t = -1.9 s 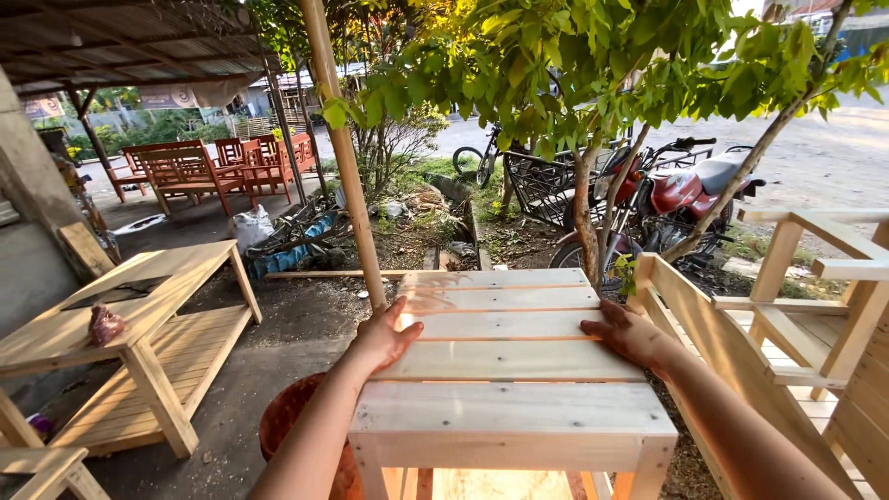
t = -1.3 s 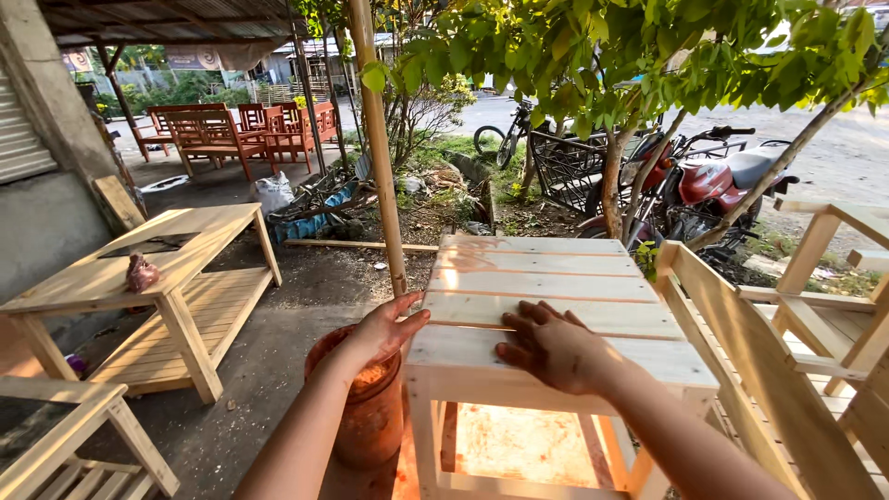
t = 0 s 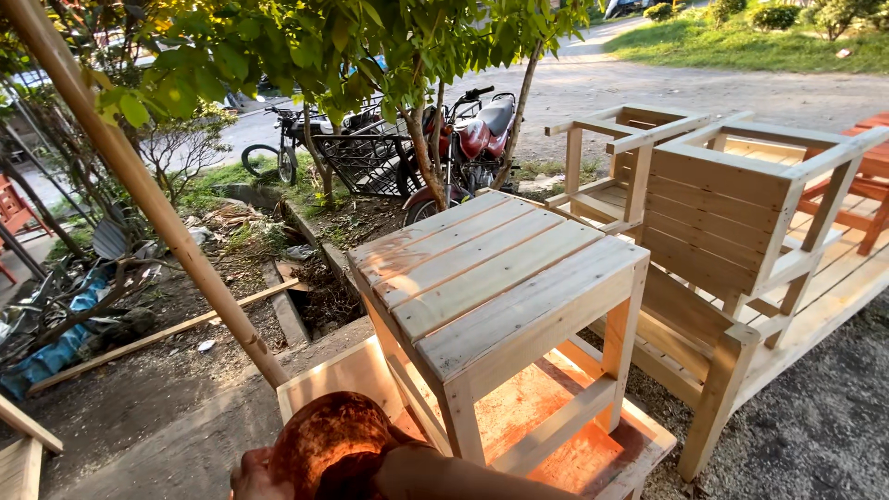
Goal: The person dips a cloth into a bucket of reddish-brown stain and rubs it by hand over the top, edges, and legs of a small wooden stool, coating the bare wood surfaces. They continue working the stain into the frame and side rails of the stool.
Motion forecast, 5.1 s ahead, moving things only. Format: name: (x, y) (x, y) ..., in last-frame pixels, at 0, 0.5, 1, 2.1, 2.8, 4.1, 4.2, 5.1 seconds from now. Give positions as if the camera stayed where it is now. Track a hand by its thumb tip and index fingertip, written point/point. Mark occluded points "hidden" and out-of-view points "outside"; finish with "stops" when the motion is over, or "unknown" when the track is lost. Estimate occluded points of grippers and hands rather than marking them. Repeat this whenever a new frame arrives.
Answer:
stain-soaked cloth: hidden hidden hidden (310, 420) (303, 362) (310, 303) (340, 281) (419, 300)
reddish-brown stain bucket: (336, 451) (373, 469) (392, 487) (326, 476) (324, 463) stops
left hand: (297, 447)/(265, 438) (318, 441)/(318, 433) (312, 458)/(306, 453) (281, 437)/(280, 425) (290, 383)/(301, 374) (296, 277)/(322, 284) (317, 251)/(350, 258) (383, 290)/(373, 286)
right hand: (373, 495)/(378, 480) outside outside (312, 397)/(311, 386) (317, 332)/(320, 329) (292, 293)/(309, 277) (322, 256)/(336, 243) (423, 320)/(403, 303)

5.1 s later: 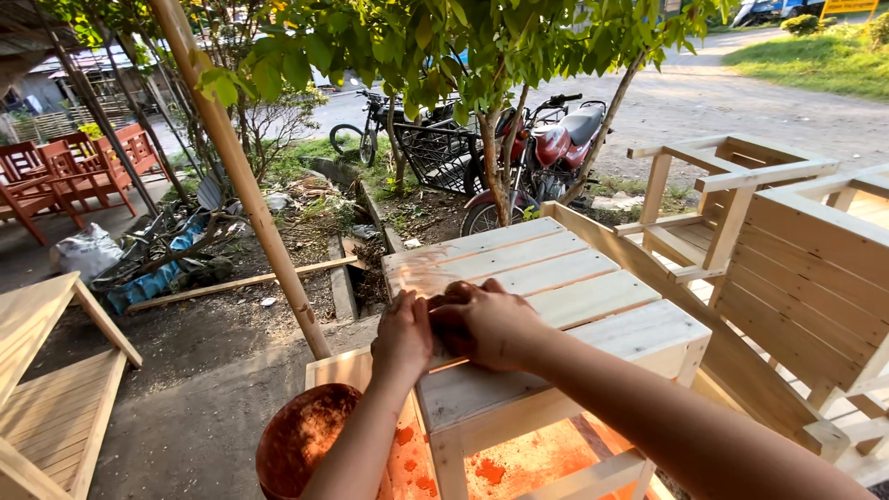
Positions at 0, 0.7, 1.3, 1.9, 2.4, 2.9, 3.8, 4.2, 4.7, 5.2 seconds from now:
stain-soaked cloth: (449, 322) (606, 265) (357, 330) (339, 384) (363, 412) (363, 419) (352, 431) (361, 417) (356, 416) (360, 423)
left hand: (419, 300)/(413, 294) (421, 302)/(413, 288) (333, 338)/(370, 336) (315, 350)/(334, 354) (349, 370)/(331, 365) (348, 387)/(339, 382) (337, 398)/(335, 405) (347, 389)/(339, 402) (339, 395)/(343, 406) (342, 393)/(336, 398)
right hand: (448, 345)/(432, 321) (589, 272)/(590, 247) (357, 314)/(366, 275) (324, 367)/(340, 351) (363, 372)/(351, 387) (362, 380)/(350, 400) (350, 393)/(335, 408) (364, 380)/(350, 392) (357, 381)/(351, 393) (359, 386)/(345, 398)

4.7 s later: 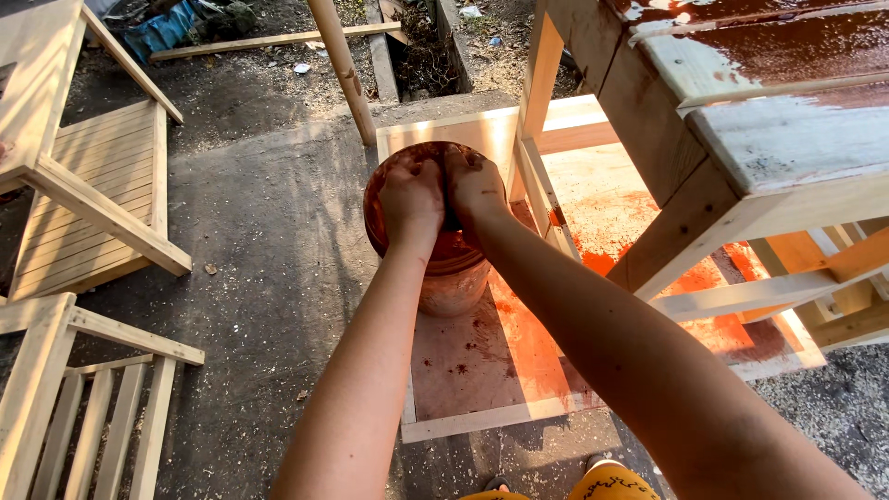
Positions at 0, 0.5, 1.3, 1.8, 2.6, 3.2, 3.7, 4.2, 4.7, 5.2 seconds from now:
stain-soaked cloth: (444, 187) (450, 196) (432, 147) outside (689, 31) outside (635, 83) (772, 76) outside (673, 83)
left hand: (428, 160)/(428, 174) (437, 157)/(425, 162) (404, 104)/(420, 121) (516, 49)/(514, 65) (577, 72)/(614, 67) (571, 75)/(567, 80) (526, 73)/(521, 82) (550, 69)/(512, 75) (534, 81)/(507, 92) (495, 70)/(535, 95)
right hand: (451, 146)/(439, 160) (451, 153)/(432, 166) (412, 165)/(437, 132) outside (697, 57)/(660, 43) outside (627, 99)/(613, 62) (755, 83)/(746, 64) outside (601, 118)/(608, 56)

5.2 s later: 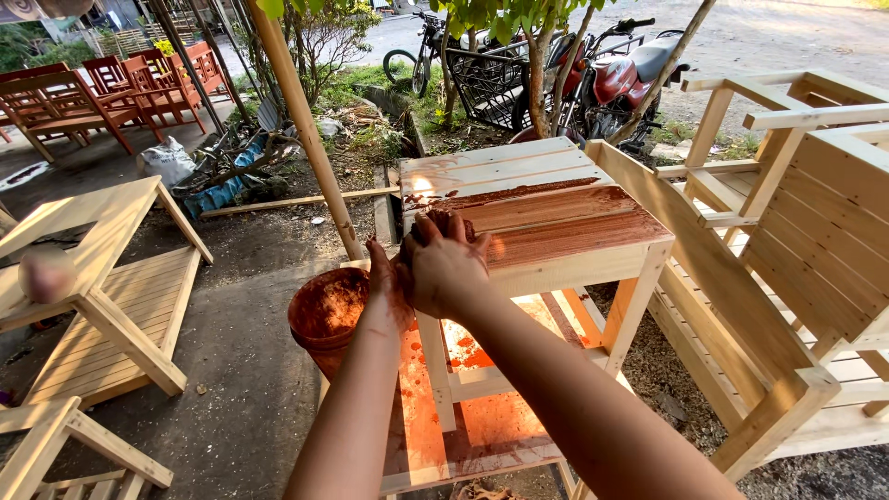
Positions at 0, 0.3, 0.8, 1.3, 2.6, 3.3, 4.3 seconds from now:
stain-soaked cloth: (438, 239) (464, 239) (643, 210) (451, 233) (504, 173) (438, 205) (494, 164)
left hand: (367, 233)/(415, 244) (387, 231)/(399, 248) (402, 238)/(406, 239) (400, 237)/(402, 240) (392, 207)/(395, 212) (395, 179)/(400, 181) (393, 177)/(386, 182)
right hand: (396, 257)/(406, 227) (448, 257)/(454, 239) (625, 213)/(638, 207) (442, 233)/(448, 228) (494, 180)/(489, 179) (426, 219)/(421, 210) (484, 167)/(479, 168)

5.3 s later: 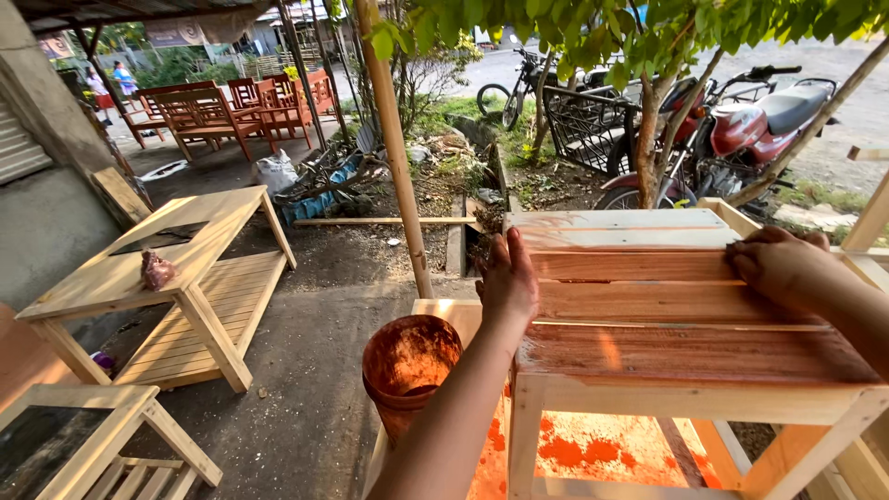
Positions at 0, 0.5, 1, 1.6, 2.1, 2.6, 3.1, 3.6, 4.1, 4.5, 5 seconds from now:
stain-soaked cloth: (750, 258) (617, 267) (548, 273) (788, 284) (586, 266) (579, 301) (826, 299) (547, 343) outside (597, 327) (603, 371)
left hand: (513, 233)/(493, 233) (496, 231)/(488, 231) (510, 237)/(493, 230) (510, 236)/(500, 233) (483, 249)/(478, 244) (490, 263)/(484, 253) (484, 261)/(479, 246) (465, 266)/(477, 241) (482, 257)/(485, 235) (472, 257)/(484, 234) (482, 265)/(495, 240)
right hand: (726, 257)/(716, 250) (602, 273)/(604, 278) (543, 303)/(528, 281) (770, 281)/(761, 274) (584, 270)/(568, 256) (568, 322)/(554, 302) (801, 284)/(810, 296) (536, 384)/(521, 357) (886, 348)/(859, 339) (571, 365)/(574, 321) (576, 396)/(564, 353)

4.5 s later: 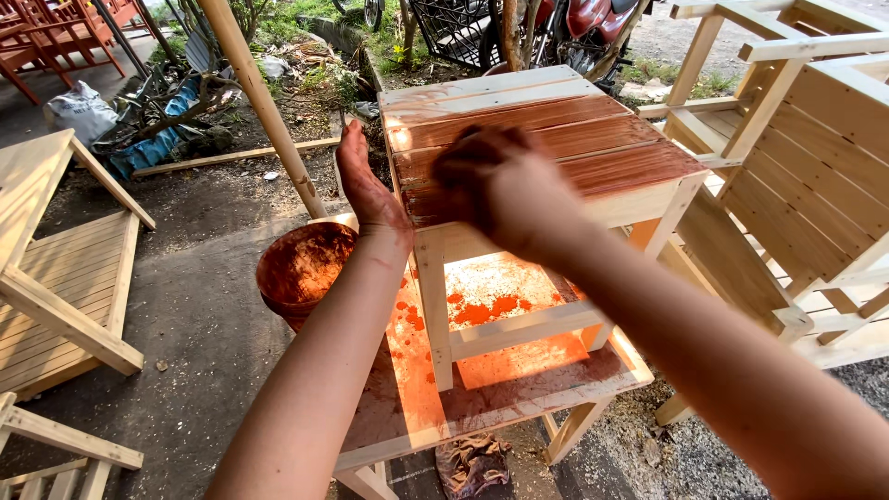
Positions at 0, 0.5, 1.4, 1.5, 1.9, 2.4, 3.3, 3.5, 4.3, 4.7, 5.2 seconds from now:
stain-soaked cloth: (469, 174) (479, 207) (430, 203) (431, 204) (576, 172) (621, 140) (547, 176) (622, 163) (475, 189) (491, 215) (699, 161)
left hand: (343, 137)/(353, 117) (355, 143)/(366, 120) (359, 143)/(375, 124) (365, 139)/(375, 121) (372, 142)/(372, 125) (363, 140)/(361, 131) (376, 138)/(373, 127) (369, 140)/(363, 131) (357, 156)/(366, 146) (370, 163)/(363, 153) (360, 165)/(341, 158)
right hand: (453, 212)/(450, 174) (460, 234)/(444, 202) (422, 223)/(406, 190) (428, 222)/(413, 189) (587, 181)/(567, 161) (634, 116)/(624, 115) (533, 182)/(524, 170) (613, 161)/(606, 152) (477, 217)/(465, 187) (483, 247)/(461, 220) (679, 183)/(689, 151)

